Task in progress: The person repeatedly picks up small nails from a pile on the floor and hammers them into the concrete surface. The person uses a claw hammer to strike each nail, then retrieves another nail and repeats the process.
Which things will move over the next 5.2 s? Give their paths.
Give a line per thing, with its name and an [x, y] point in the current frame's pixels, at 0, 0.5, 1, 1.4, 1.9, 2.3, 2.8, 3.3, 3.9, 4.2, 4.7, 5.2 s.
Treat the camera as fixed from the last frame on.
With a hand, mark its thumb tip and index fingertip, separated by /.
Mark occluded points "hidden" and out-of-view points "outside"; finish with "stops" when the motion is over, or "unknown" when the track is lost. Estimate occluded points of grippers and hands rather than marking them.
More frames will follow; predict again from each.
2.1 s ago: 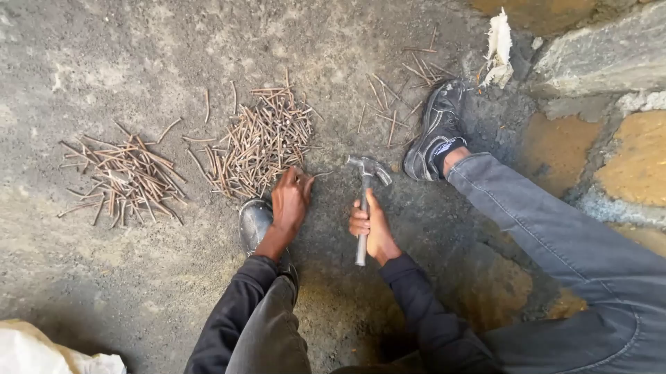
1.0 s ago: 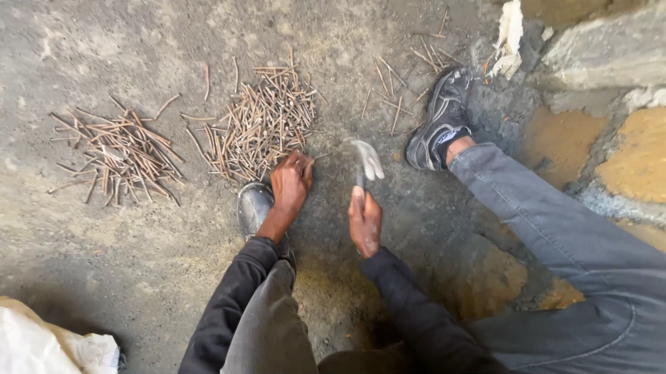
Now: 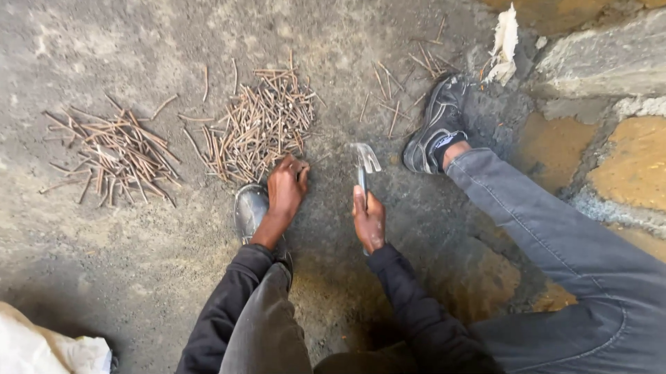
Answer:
metal claw hammer: [363, 186] [349, 193] [340, 193] [357, 200] [344, 190] [363, 189] [352, 192] [357, 179] [368, 178] [364, 187] [366, 183] [370, 201]
right hand: [358, 192]/[355, 211] [347, 202]/[345, 218] [340, 202]/[339, 217] [348, 204]/[343, 221] [341, 200]/[344, 215] [358, 197]/[354, 214] [348, 198]/[347, 215] [354, 189]/[351, 208] [363, 188]/[354, 207] [357, 192]/[354, 211] [357, 191]/[355, 210] [358, 202]/[356, 217]

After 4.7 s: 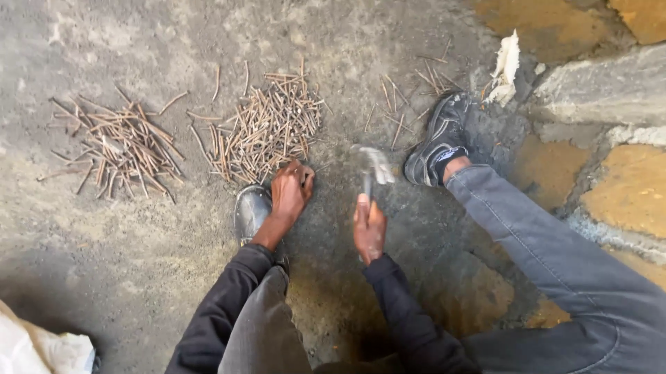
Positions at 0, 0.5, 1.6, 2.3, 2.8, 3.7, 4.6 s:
metal claw hammer: [367, 189] [371, 207] [345, 202] [374, 198] [373, 204] [354, 204] [354, 204]
rusty nail: [318, 168] [317, 172] [316, 174] [315, 178] [340, 168] [330, 182] hidden
left hand: [312, 174]/[309, 174] [312, 178]/[307, 179] [316, 185]/[312, 184] [316, 188]/[311, 183] [341, 161]/[340, 159] [274, 171]/[283, 158] [284, 174]/[291, 180]
right hand: [358, 197]/[355, 216] [359, 209]/[356, 223] [338, 212]/[343, 227] [368, 205]/[363, 223] [365, 207]/[360, 223] [326, 188]/[329, 182] [341, 148]/[335, 149]

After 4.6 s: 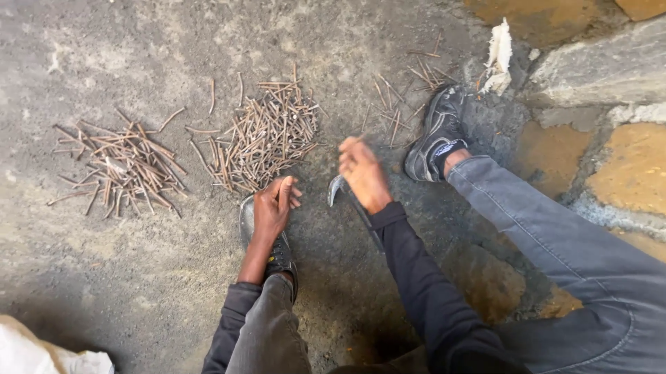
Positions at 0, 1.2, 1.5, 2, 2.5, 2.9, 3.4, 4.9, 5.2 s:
rusty nail: hidden [323, 159] [323, 159] [325, 173] [321, 177] [322, 176] [320, 174] hidden [321, 176]
left hand: [288, 179]/[296, 184] [304, 185]/[306, 170] [328, 178]/[317, 174] [319, 185]/[317, 185] [318, 183]/[315, 182] [317, 184]/[315, 183] [313, 176]/[312, 177] [316, 179]/[311, 182] [317, 182]/[313, 180]
right hand: [344, 149]/[338, 151] [326, 193]/[324, 194] [354, 218]/[371, 212] [358, 219]/[370, 222] [353, 208]/[347, 225] [353, 211]/[353, 229] [351, 213]/[349, 225] [357, 208]/[362, 224] [348, 205]/[355, 220]

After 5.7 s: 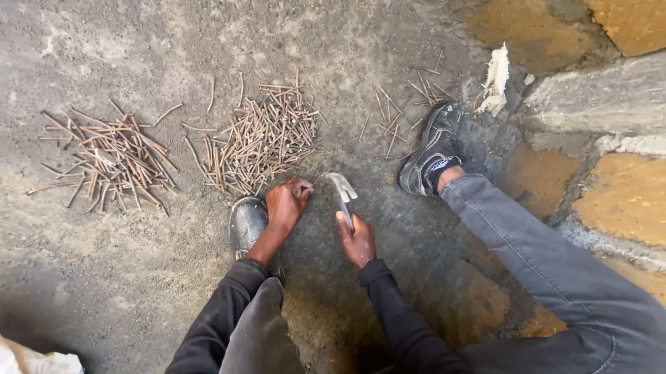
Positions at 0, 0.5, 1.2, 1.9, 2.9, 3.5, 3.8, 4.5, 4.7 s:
metal claw hammer: [346, 210] [362, 206] [336, 224] [336, 224] [339, 255] [345, 208] [343, 207] [354, 200] [347, 203]
rusty nail: [315, 185] [322, 181] [410, 100] stops
long rusty nail: hidden hidden hidden [313, 156] [316, 179] [312, 184] [312, 186] [323, 181] [318, 179]
left hand: [313, 193]/[311, 189] [319, 180]/[319, 179] [309, 204]/[303, 208] [333, 204]/[326, 180] [307, 204]/[305, 200] [305, 192]/[303, 188] [305, 191]/[304, 188] stops
right hand: [339, 217]/[346, 233] [357, 210]/[351, 223] [319, 152]/[316, 146] [329, 167]/[332, 180] [337, 241]/[332, 243] [348, 216]/[339, 234] [344, 212]/[342, 239] [354, 206]/[350, 230] [344, 212]/[342, 229]

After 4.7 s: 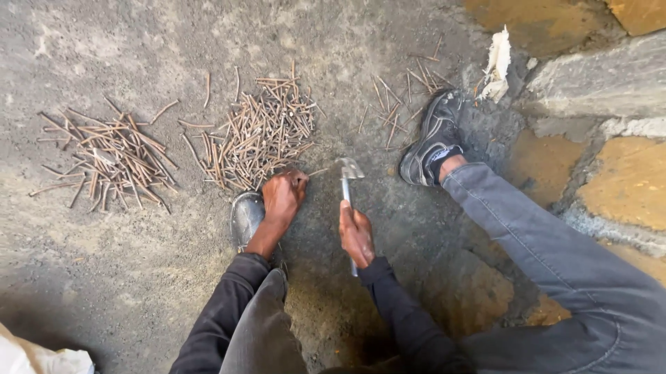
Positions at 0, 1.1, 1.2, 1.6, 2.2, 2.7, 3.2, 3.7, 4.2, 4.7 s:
metal claw hammer: [347, 196] [347, 195] [342, 196] [355, 198] [349, 204] [348, 207] [361, 191] [364, 194] [352, 213] [336, 213]
long rusty nail: [317, 172] [315, 172] [312, 174] [319, 168] [319, 177] [320, 175] [320, 172] [316, 171] [323, 178] [347, 143]
left hand: [305, 180]/[304, 180] [305, 180]/[300, 180] [304, 180]/[300, 181] [302, 179]/[300, 180] [306, 183]/[296, 191] [303, 183]/[296, 189] [303, 181]/[300, 180] [304, 186]/[302, 186] [305, 193]/[305, 189] [302, 182]/[305, 174]
right hand: [343, 205]/[342, 222] [346, 202]/[343, 228] [346, 202]/[343, 226] [354, 197]/[348, 224] [341, 210]/[341, 233] [342, 205]/[339, 228] [359, 198]/[351, 223] [355, 205]/[352, 227] [343, 222]/[350, 228] [367, 117]/[352, 125]

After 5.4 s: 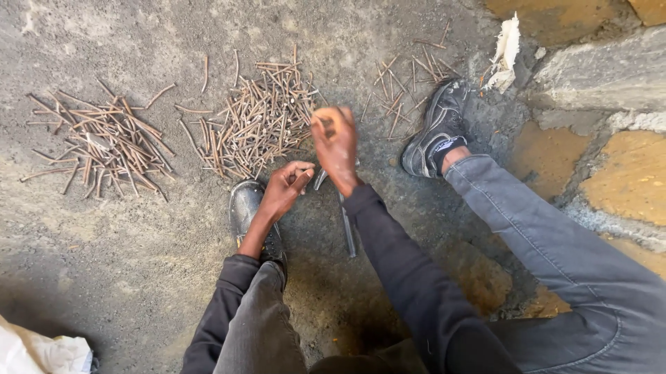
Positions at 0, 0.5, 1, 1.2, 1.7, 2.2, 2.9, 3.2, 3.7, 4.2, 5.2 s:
metal claw hammer: [342, 205] [342, 205] [347, 199] [360, 218] [352, 218] [351, 218] [364, 207] [358, 210] [346, 195] [345, 200] [360, 195]
rusty nail: [321, 122] [317, 162] hidden hidden hidden [322, 149] [322, 165] [320, 170] [320, 167] stops
left hand: [308, 172]/[310, 168] [307, 172]/[310, 169] [323, 163]/[311, 173] [339, 155]/[334, 151] [325, 159]/[327, 154] [332, 155]/[328, 154] [313, 172]/[311, 171] stops
right hand: [312, 122]/[310, 116] [331, 188]/[334, 183] [341, 226]/[348, 226] [348, 227]/[350, 232] [343, 229]/[346, 238] [340, 228]/[343, 234] [363, 208]/[361, 233] [355, 206]/[343, 218] [345, 198]/[339, 218] [347, 205]/[340, 226] [352, 198]/[348, 225]

